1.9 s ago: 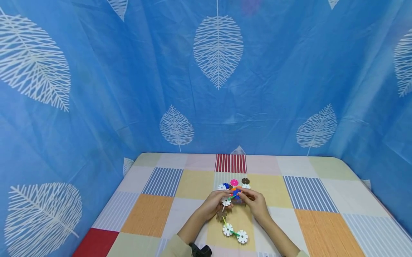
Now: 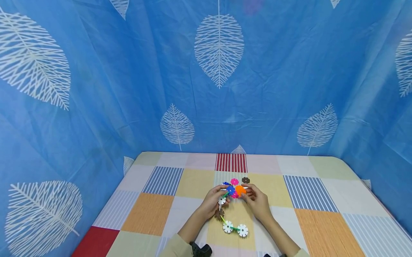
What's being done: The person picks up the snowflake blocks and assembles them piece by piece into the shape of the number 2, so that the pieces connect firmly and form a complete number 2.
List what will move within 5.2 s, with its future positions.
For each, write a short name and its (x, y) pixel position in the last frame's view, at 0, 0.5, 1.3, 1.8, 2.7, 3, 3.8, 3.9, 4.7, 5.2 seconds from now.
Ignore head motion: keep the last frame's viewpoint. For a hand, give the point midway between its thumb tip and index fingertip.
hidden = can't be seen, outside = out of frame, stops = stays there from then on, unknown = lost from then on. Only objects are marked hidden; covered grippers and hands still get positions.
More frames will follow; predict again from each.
blue snowflake block: (231, 190) (232, 191) (231, 194) (229, 195) (227, 193) (228, 194) (227, 195) (226, 194) (223, 197) (223, 197)
orange snowflake block: (241, 191) (239, 190) (237, 194) (234, 193) (233, 192) (233, 192) (232, 192) (231, 190) (229, 195) (228, 194)

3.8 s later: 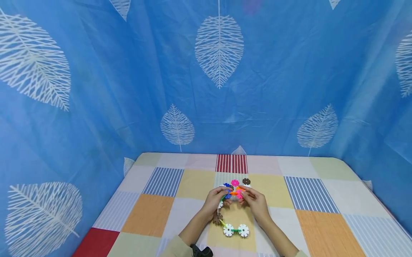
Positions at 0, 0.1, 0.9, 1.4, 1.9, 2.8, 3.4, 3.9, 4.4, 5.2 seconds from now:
blue snowflake block: (227, 196) (226, 195) (224, 199) (223, 198) (223, 198) (224, 200) (224, 198) (223, 198) (223, 200) (217, 205)
orange snowflake block: (233, 193) (231, 191) (229, 196) (229, 195) (229, 195) (230, 196) (230, 195) (229, 195) (229, 196) (223, 202)
pink snowflake block: (239, 193) (238, 190) (235, 193) (234, 192) (235, 193) (236, 195) (236, 193) (235, 193) (235, 195) (229, 200)
orange snowflake block: hidden hidden (240, 189) (244, 190) (243, 191) (244, 192) (244, 190) (244, 190) (242, 193) (236, 197)
left hand: (231, 191) (230, 191) (234, 195) (233, 194) (233, 194) (234, 196) (233, 196) (232, 195) (232, 197) (230, 201)
right hand: (242, 191) (242, 190) (243, 190) (246, 191) (245, 193) (244, 195) (245, 192) (246, 192) (245, 195) (239, 198)

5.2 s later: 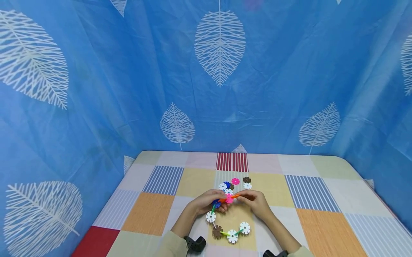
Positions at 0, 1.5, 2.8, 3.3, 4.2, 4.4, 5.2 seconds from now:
multicolored snowflake block chain: (213, 219) (208, 217) (208, 218) (206, 221) (202, 222) stops
blue snowflake block: (217, 204) (213, 204) (212, 205) (210, 209) (203, 210) stops
orange snowflake block: (223, 201) (218, 199) (218, 200) (215, 204) (209, 204) stops
pink snowflake block: (229, 199) (224, 198) (223, 200) (222, 203) (216, 202) stops
orange snowflake block: (236, 196) (229, 194) (228, 197) (226, 198) (221, 198) stops
white snowflake block: (229, 192) (237, 191) (234, 195) (233, 196) (226, 194) stops
white snowflake block: (223, 186) (223, 186) (223, 186) (223, 186) (225, 186) (231, 187) (235, 192)
right hand: (239, 198) (240, 190) (237, 193) (235, 192) (227, 187) (233, 187) (236, 194)

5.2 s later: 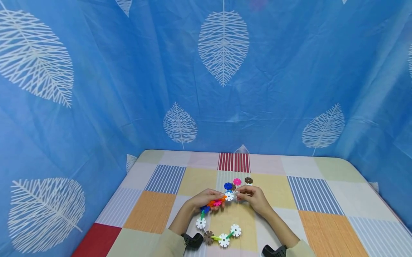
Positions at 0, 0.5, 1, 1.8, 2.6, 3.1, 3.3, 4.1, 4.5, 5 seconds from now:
multicolored snowflake block chain: (203, 221) (202, 222) (202, 222) (202, 219) (202, 218) (202, 218) (202, 218) (203, 217) (205, 212) (210, 198)
blue snowflake block: (205, 209) (204, 211) (203, 212) (203, 212) (204, 211) (203, 211) (204, 212) (203, 213) (205, 209) (208, 197)
orange snowflake block: (210, 204) (210, 206) (209, 207) (208, 206) (209, 205) (209, 205) (209, 205) (209, 206) (211, 203) (215, 197)
pink snowflake block: (217, 203) (217, 205) (216, 206) (215, 204) (215, 203) (216, 204) (216, 204) (216, 205) (217, 202) (219, 193)
light blue snowflake block: (229, 191) (229, 191) (229, 191) hidden (244, 186) (241, 189) (239, 190) (238, 193) (239, 191) (246, 197)
left hand: (227, 201) (226, 203) (226, 203) (225, 199) (226, 198) (226, 200) (226, 199) (226, 202) (225, 196) (220, 192)
right hand: (238, 194) (237, 199) (236, 197) (231, 196) (243, 185) (241, 189) (240, 191) (241, 192) (243, 189) (243, 189)

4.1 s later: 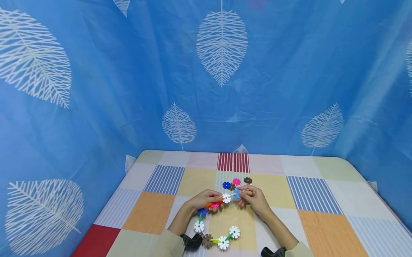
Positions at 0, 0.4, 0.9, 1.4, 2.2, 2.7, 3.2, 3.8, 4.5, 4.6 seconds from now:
multicolored snowflake block chain: (202, 218) (203, 212) (209, 198) (214, 192) (219, 187) (224, 184) (231, 176) (226, 187) (220, 184) (220, 184)
blue snowflake block: (202, 213) (204, 209) (207, 197) (212, 189) (219, 184) (224, 182) (232, 173) (227, 185) (221, 179) (221, 179)
orange snowflake block: (208, 206) (210, 203) (214, 197) (219, 190) (224, 190) (229, 187) (235, 180) (226, 192) (221, 186) (221, 186)
pink snowflake block: (215, 206) (216, 202) (218, 193) (225, 192) (229, 195) (233, 193) (236, 186) (224, 200) (220, 193) (220, 193)
orange snowflake block: (221, 201) (222, 197) (225, 194) (232, 193) (234, 197) (235, 200) (237, 196) (222, 207) (219, 202) (219, 202)
white snowflake block: (227, 198) (228, 194) (232, 194) (238, 194) (238, 206) (240, 205) (238, 202) (219, 213) (218, 207) (218, 207)
white snowflake block: (232, 195) (234, 191) (238, 195) (240, 201) (244, 212) (244, 212) (239, 210) (217, 221) (216, 215) (216, 215)
light blue snowflake block: (237, 193) (238, 191) (245, 197) (249, 196) (248, 217) (248, 219) (240, 217) (214, 229) (215, 223) (214, 223)
left hand: (225, 202) (224, 196) (219, 192) (220, 191) (217, 186) (218, 182) (213, 172) (207, 171) (200, 168) (200, 168)
right hand: (240, 192) (242, 189) (242, 189) (238, 194) (234, 196) (235, 196) (237, 191) (225, 201) (234, 181) (230, 182)

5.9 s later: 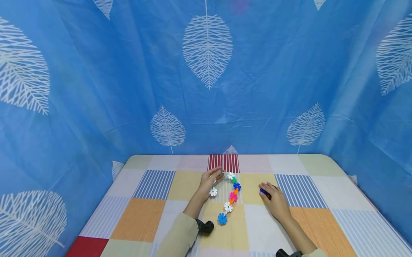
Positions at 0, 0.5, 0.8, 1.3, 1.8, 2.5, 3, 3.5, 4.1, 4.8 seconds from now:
light blue snowflake block: (222, 219) (226, 221) (226, 220) (226, 220) (226, 220) (220, 214) stops
dark blue snowflake block: (265, 192) (265, 192) (265, 192) (265, 192) (264, 192) (257, 192) (229, 208) (227, 210) stops
left hand: (222, 170) (222, 171) (216, 172) (222, 194) (228, 215) (224, 212) stops
right hand: (262, 190) (263, 191) (264, 191) (265, 192) (264, 192) (257, 192) (233, 208) (231, 212) (230, 212) (272, 194)

